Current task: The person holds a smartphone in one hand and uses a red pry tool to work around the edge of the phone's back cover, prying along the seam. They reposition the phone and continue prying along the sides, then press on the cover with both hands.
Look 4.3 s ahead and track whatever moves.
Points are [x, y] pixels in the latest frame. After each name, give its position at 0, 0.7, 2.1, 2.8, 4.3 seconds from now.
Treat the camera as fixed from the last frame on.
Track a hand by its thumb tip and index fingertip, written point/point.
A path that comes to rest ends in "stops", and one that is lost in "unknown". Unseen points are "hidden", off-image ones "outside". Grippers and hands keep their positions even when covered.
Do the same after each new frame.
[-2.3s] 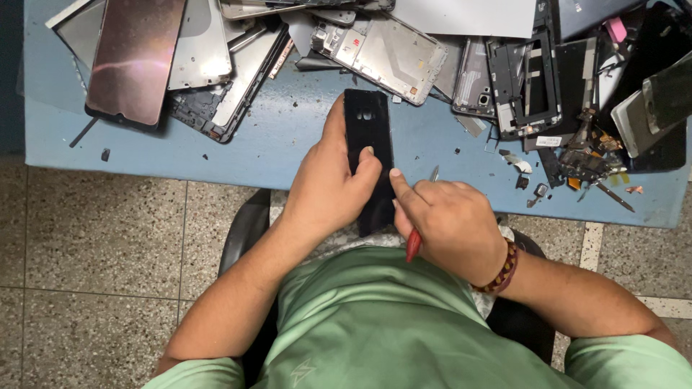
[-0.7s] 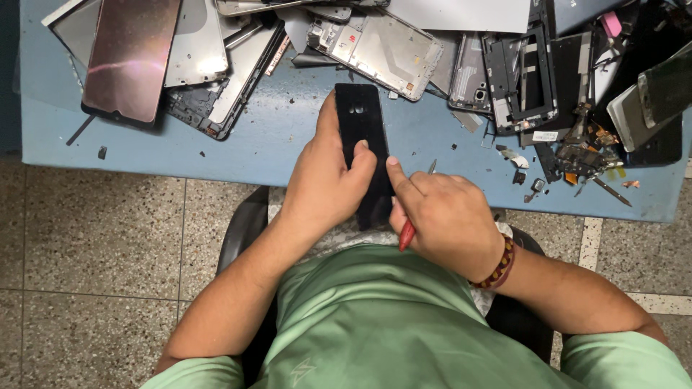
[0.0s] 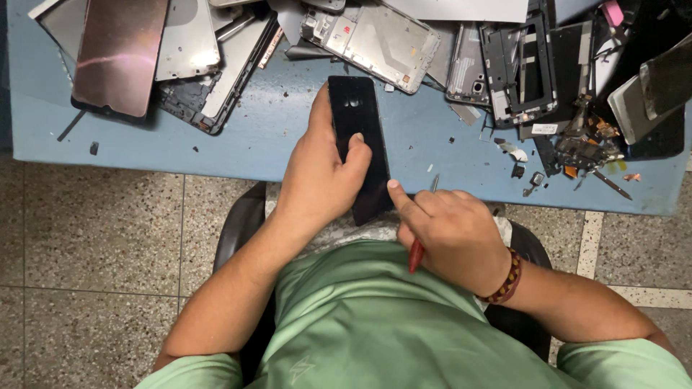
black phone back cover: [362, 149] [357, 149] [357, 144] [355, 145] [350, 143]
red-handled pry tool: [422, 229] [449, 227] [442, 219] [431, 196] [431, 213]
left hand: [358, 140]/[331, 74] [353, 139]/[317, 76] [353, 138]/[307, 80] [352, 135]/[315, 74] [346, 134]/[303, 77]
right hand: [407, 228]/[392, 188] [418, 220]/[411, 202] [419, 206]/[428, 204] [407, 193]/[393, 168] [417, 210]/[399, 188]

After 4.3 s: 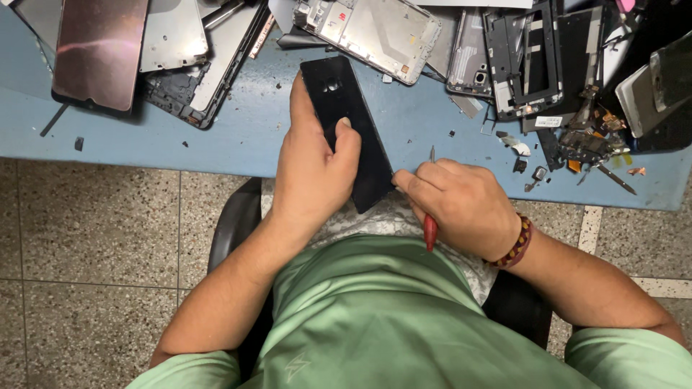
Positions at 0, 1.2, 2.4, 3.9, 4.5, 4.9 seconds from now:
black phone back cover: [349, 133] [350, 133] [350, 132] [334, 133] stops
red-handled pry tool: [430, 203] [429, 199] [429, 197] [427, 185] [419, 183] [421, 181]
left hand: [345, 124]/[302, 65] [347, 123]/[308, 60] [346, 119]/[309, 58] [331, 146]/[286, 93] stops
right hand: [416, 200]/[399, 179] [399, 189]/[398, 172] [399, 190]/[398, 176] [397, 173]/[398, 165] [401, 165]/[406, 162] [403, 165]/[408, 160]

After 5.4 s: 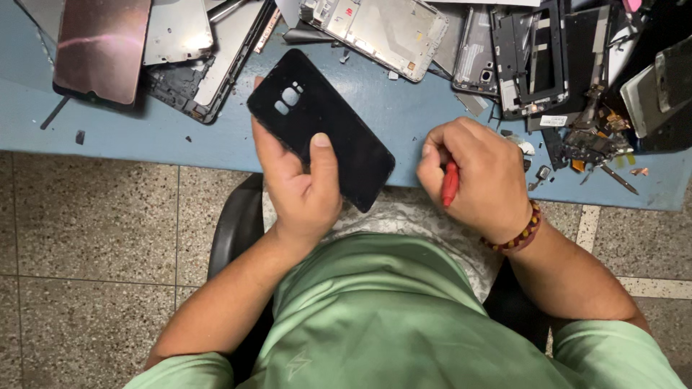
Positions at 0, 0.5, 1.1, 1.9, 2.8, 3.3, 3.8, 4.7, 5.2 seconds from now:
black phone back cover: [323, 130] [288, 166] [308, 161] [318, 160] [315, 161] [315, 154] [317, 152] [328, 164] [338, 140]
red-handled pry tool: [452, 173] [401, 124] [320, 97] [434, 136] [434, 138] [420, 142] [412, 131] [387, 122] [487, 131]
left hand: [320, 139]/[268, 93] [283, 170]/[235, 135] [302, 164]/[255, 125] [315, 164]/[275, 120] [308, 163]/[271, 120] [310, 154]/[272, 110] [313, 152]/[278, 111] [326, 165]/[287, 124] [339, 149]/[298, 106]
right hand: [430, 150]/[434, 148] [369, 113]/[378, 107] [313, 98]/[324, 89] [406, 137]/[407, 127] [400, 148]/[412, 131] [408, 137]/[421, 129] [392, 123]/[400, 115] [373, 126]/[356, 87] [447, 117]/[444, 97]

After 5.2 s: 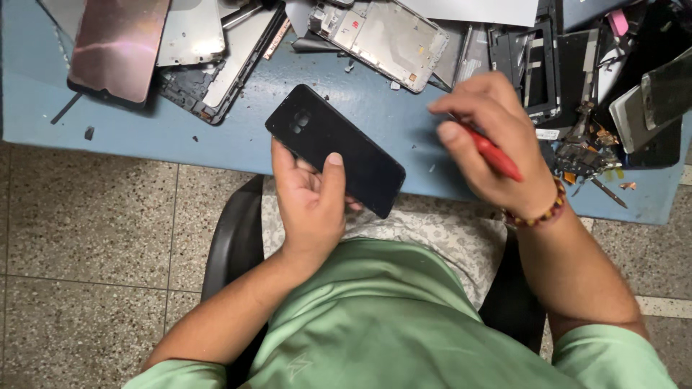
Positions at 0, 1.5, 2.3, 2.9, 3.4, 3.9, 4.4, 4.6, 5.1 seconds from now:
black phone back cover: [336, 150] [331, 155] [325, 166] [335, 174] [340, 175] [339, 173] [342, 172] [343, 180] [362, 161]
red-handled pry tool: [482, 146] [430, 211] [439, 198] [442, 214] [441, 220] [432, 228] [435, 217] [441, 215] [453, 217]
left hand: [337, 159]/[298, 116] [350, 170]/[317, 128] [341, 187]/[302, 144] [350, 197]/[326, 166] [354, 200]/[336, 178] [353, 196]/[334, 174] [361, 196]/[360, 190] [366, 200]/[378, 203] [406, 233]/[409, 249]
right hand: [444, 131]/[441, 112] [402, 193]/[401, 178] [406, 181]/[413, 168] [412, 203]/[417, 184] [408, 198]/[414, 188] [385, 236]/[411, 184] [403, 212]/[419, 194] [409, 213]/[418, 177] [416, 214]/[425, 175]

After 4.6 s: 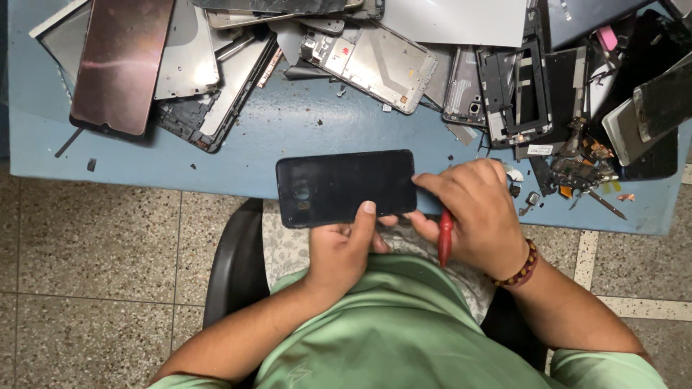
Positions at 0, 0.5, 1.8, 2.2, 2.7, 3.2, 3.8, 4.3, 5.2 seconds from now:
black phone back cover: [346, 188] [365, 168] stops
left hand: [370, 207]/[383, 209] [411, 238]/[415, 254] [405, 224]/[407, 176] [403, 223]/[407, 176] [403, 223]/[407, 176] [405, 225]/[407, 178] [404, 226]/[408, 178] [402, 223]/[406, 175] [390, 213]/[403, 176]
right hand: [414, 218]/[422, 183] [421, 219]/[429, 180] [415, 210]/[438, 166] [413, 209]/[434, 159] [412, 210]/[435, 167] [416, 212]/[438, 175] [417, 213]/[432, 169] [415, 211]/[434, 164] [415, 212]/[430, 173]

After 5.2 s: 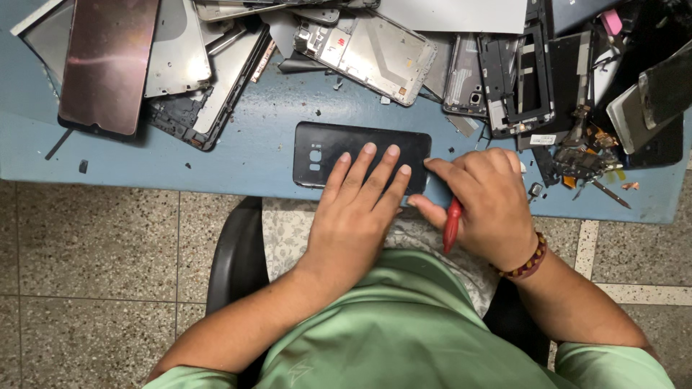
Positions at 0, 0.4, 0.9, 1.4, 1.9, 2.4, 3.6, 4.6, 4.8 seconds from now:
black phone back cover: [362, 159] [360, 173] [359, 166] [360, 168] [362, 175] stops
red-handled pry tool: [455, 207] [454, 211] [457, 216] [463, 194] [467, 189] [458, 188] [465, 192] stops
left hand: [391, 206]/[403, 168] [385, 214]/[397, 187] [378, 201]/[355, 157] [375, 210]/[353, 163] [376, 215]/[354, 169] stops
right hand: [415, 204]/[430, 165] [410, 214]/[424, 179] [417, 215]/[425, 183] [444, 185]/[426, 170] [450, 195]/[426, 173] [440, 187]/[416, 172] [451, 189]/[424, 174] [442, 190]/[416, 173] [438, 193]/[421, 173]

